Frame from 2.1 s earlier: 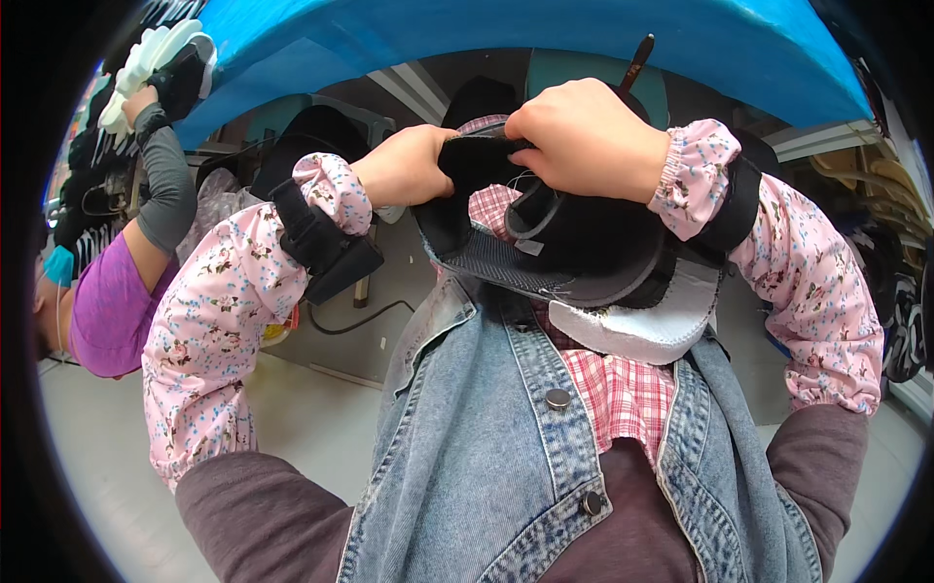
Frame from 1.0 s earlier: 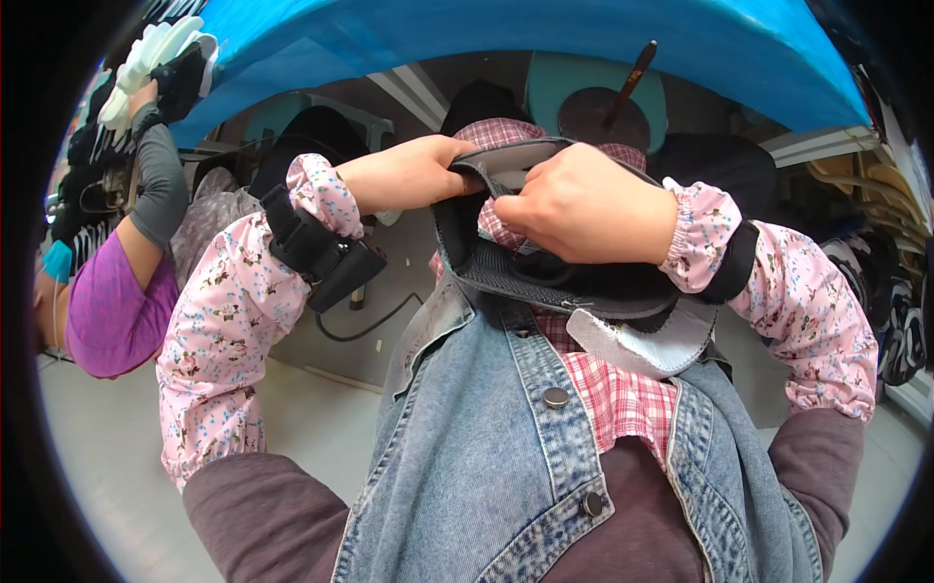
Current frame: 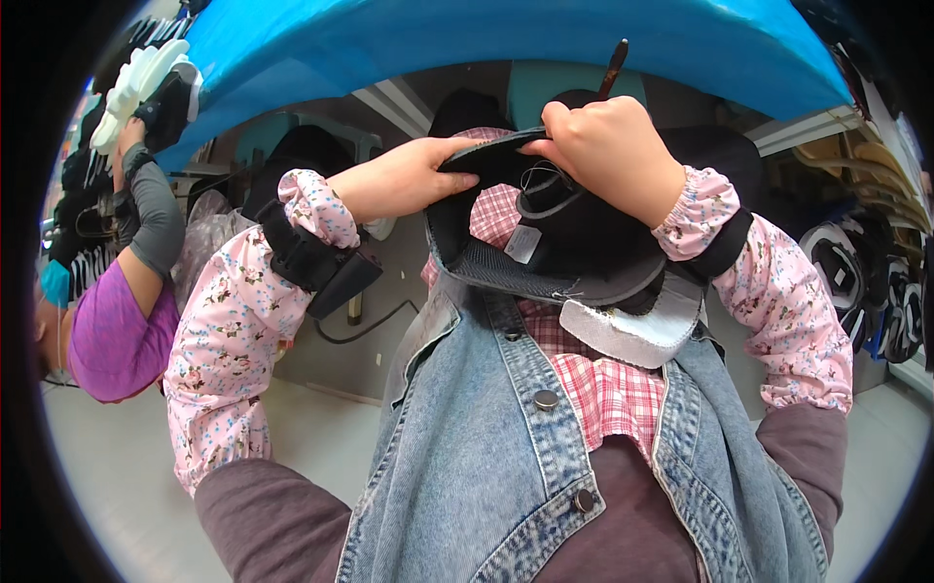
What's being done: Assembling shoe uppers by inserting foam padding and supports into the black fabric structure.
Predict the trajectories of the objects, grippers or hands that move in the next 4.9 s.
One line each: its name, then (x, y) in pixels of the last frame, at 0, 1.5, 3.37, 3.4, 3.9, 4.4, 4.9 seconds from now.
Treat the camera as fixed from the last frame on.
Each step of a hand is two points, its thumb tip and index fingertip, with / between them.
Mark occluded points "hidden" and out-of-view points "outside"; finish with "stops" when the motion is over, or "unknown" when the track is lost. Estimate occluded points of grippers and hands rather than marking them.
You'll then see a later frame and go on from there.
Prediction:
black shoe upper with white toe lining: (558, 233) (567, 225) outside outside (673, 12) outside outside
left hand: (483, 179)/(499, 143) (514, 166)/(493, 161) (530, 191)/(523, 137) (534, 189)/(527, 134) (635, 175)/(644, 119) (544, 190)/(553, 121) (502, 101)/(487, 42)
right hand: (528, 149)/(570, 132) (532, 149)/(539, 142) (558, 206)/(555, 160) (559, 206)/(557, 159) (627, 198)/(633, 165) (580, 209)/(576, 167) (552, 166)/(559, 107)

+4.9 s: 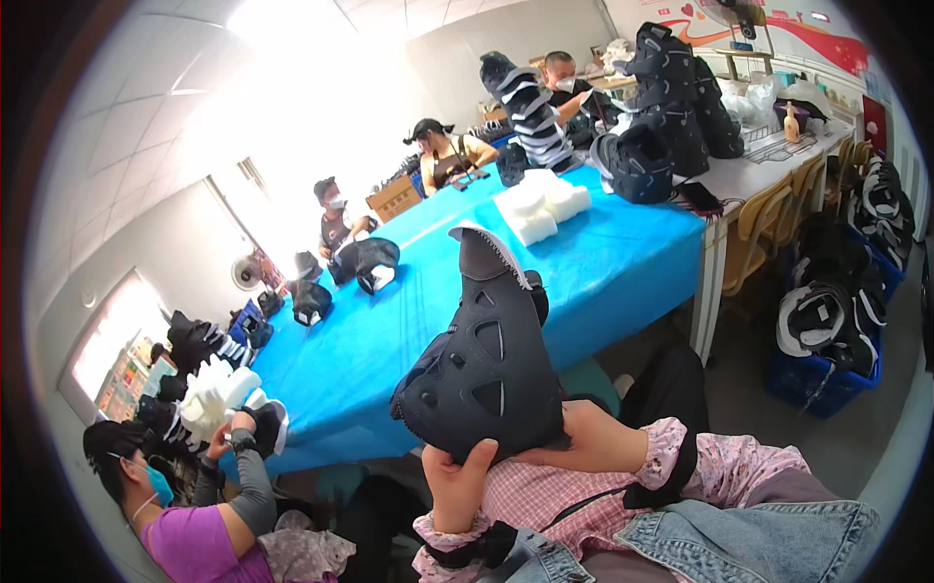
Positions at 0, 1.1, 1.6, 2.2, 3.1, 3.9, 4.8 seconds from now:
black shoe upper with white toe lining: (485, 364) (551, 361) (528, 378) (564, 360) (552, 390) (577, 391) (435, 421)
left hand: (492, 440)/(478, 418) (561, 465)/(547, 438) (527, 467)/(518, 438) (526, 452)/(526, 446) (532, 459)/(520, 443) (533, 450)/(525, 446) (385, 473)/(402, 464)
right hand: (527, 457)/(520, 431) (575, 459)/(563, 438) (564, 470)/(553, 448) (579, 453)/(566, 440) (556, 449)/(550, 432) (555, 460)/(550, 439) (707, 369)/(566, 347)

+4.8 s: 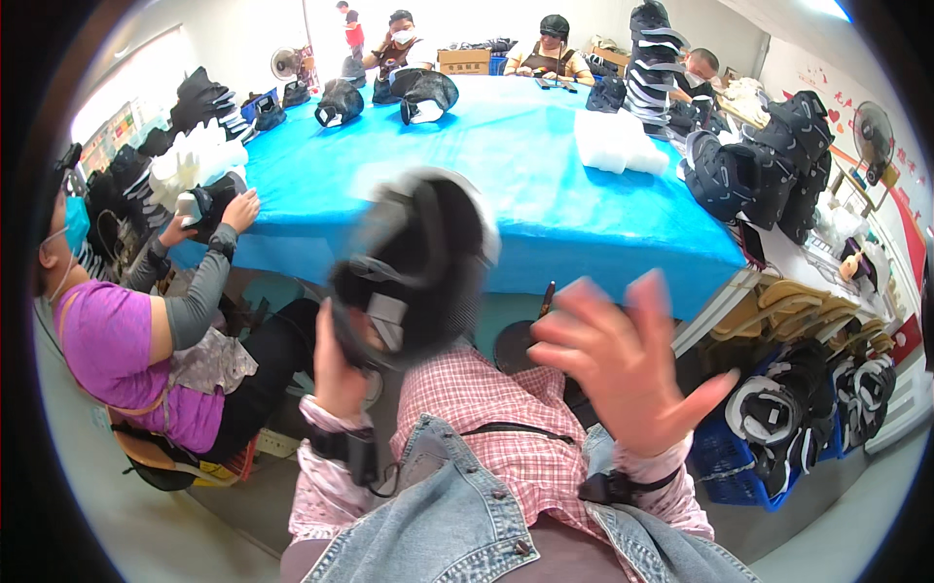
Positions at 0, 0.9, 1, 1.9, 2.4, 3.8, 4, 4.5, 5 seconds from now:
black shoe upper with white toe lining: (413, 270) (456, 288) (393, 266) (474, 323) (467, 435) (496, 423) (501, 433) (496, 419) (472, 428)
left hand: (330, 300)/(354, 299) (353, 318)/(371, 320) (331, 317)/(335, 317) (386, 317)/(416, 340) (423, 382)/(438, 376) (464, 368)/(467, 354) (483, 374)/(483, 355) (489, 358)/(482, 336) (464, 368)/(464, 347)

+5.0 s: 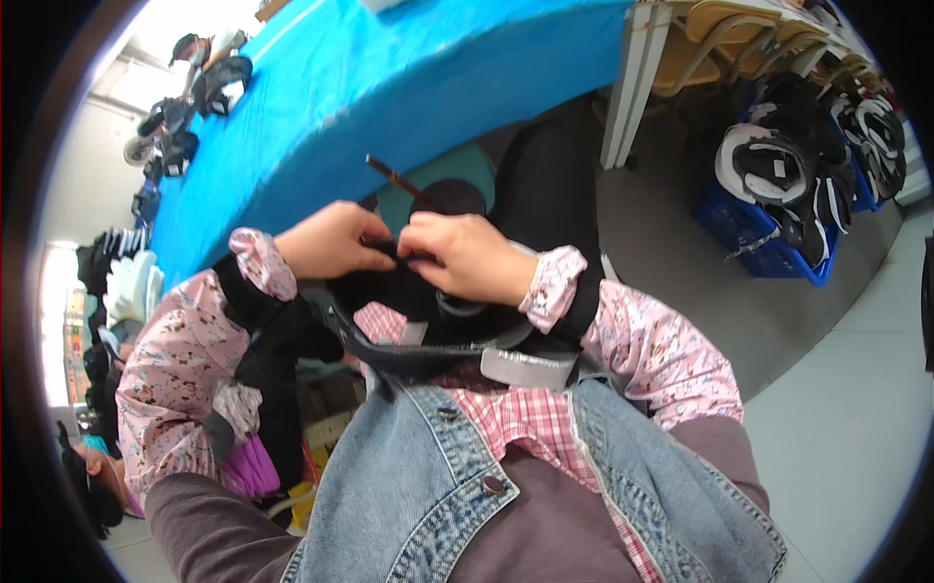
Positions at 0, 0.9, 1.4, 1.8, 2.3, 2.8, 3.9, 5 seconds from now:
black shoe upper with white toe lining: (438, 321) (446, 292) (446, 310) (439, 302) (438, 294) (465, 301) (352, 60) (386, 68)
left hand: (390, 265)/(383, 245) (385, 248)/(394, 224) (403, 264)/(378, 265) (388, 261)/(373, 270) (379, 255)/(403, 225) (450, 233)/(423, 241) (374, 86)/(376, 75) (421, 122)/(397, 76)
right hand: (418, 260)/(412, 248) (417, 224)/(418, 210) (466, 300)/(465, 245) (468, 244)/(499, 223) (462, 219)/(485, 212) (514, 225)/(545, 202) (384, 91)/(392, 66) (408, 95)/(411, 58)

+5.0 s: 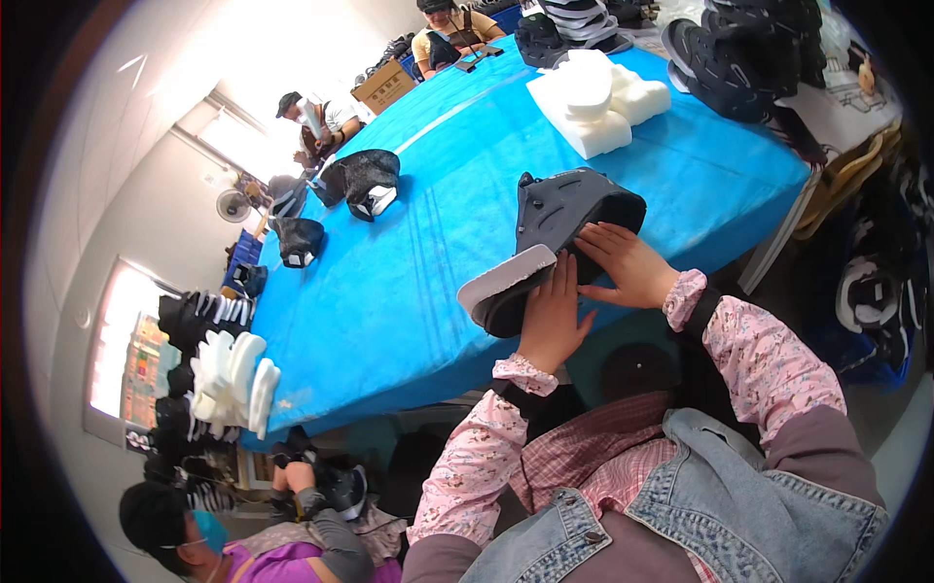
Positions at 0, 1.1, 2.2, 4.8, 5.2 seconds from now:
black shoe upper with white toe lining: (555, 240) (537, 243) (572, 196) (528, 227) (578, 253)
left hand: (593, 310)/(568, 254) (558, 314)/(542, 255) (536, 237)/(509, 194) (562, 283)/(509, 250) (635, 306)/(528, 259)
right hand: (585, 286)/(582, 232) (595, 298)/(586, 233) (565, 290)/(559, 241) (519, 265)/(544, 242) (506, 152)/(535, 159)

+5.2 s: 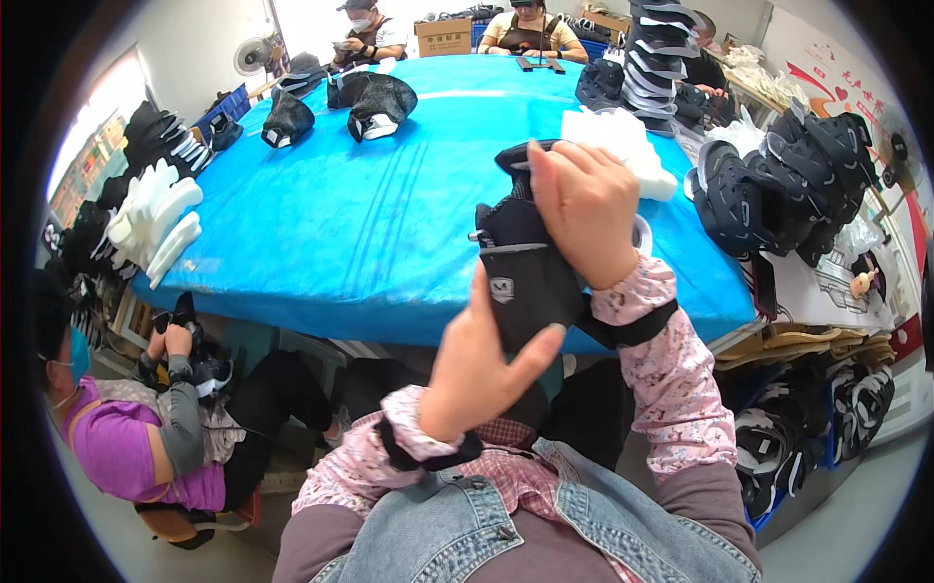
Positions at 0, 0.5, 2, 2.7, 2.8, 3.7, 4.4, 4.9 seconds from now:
black shoe upper with white toe lining: (533, 262) (550, 342) (515, 296) (501, 235) (528, 198) (758, 182) (770, 193) (752, 185)
left hand: (555, 330)/(487, 245) (518, 334)/(532, 280) (550, 273)/(543, 254) (536, 295)/(536, 269) (542, 266)/(558, 216) (416, 282)/(405, 253) (413, 283)/(404, 253) unknown
right hand: (528, 150)/(546, 170) (637, 202)/(601, 255) (572, 227)/(546, 238) (532, 328)/(553, 276) (568, 283)/(590, 244) (771, 195)/(796, 196) (782, 232)/(798, 237) (755, 182)/(784, 194)

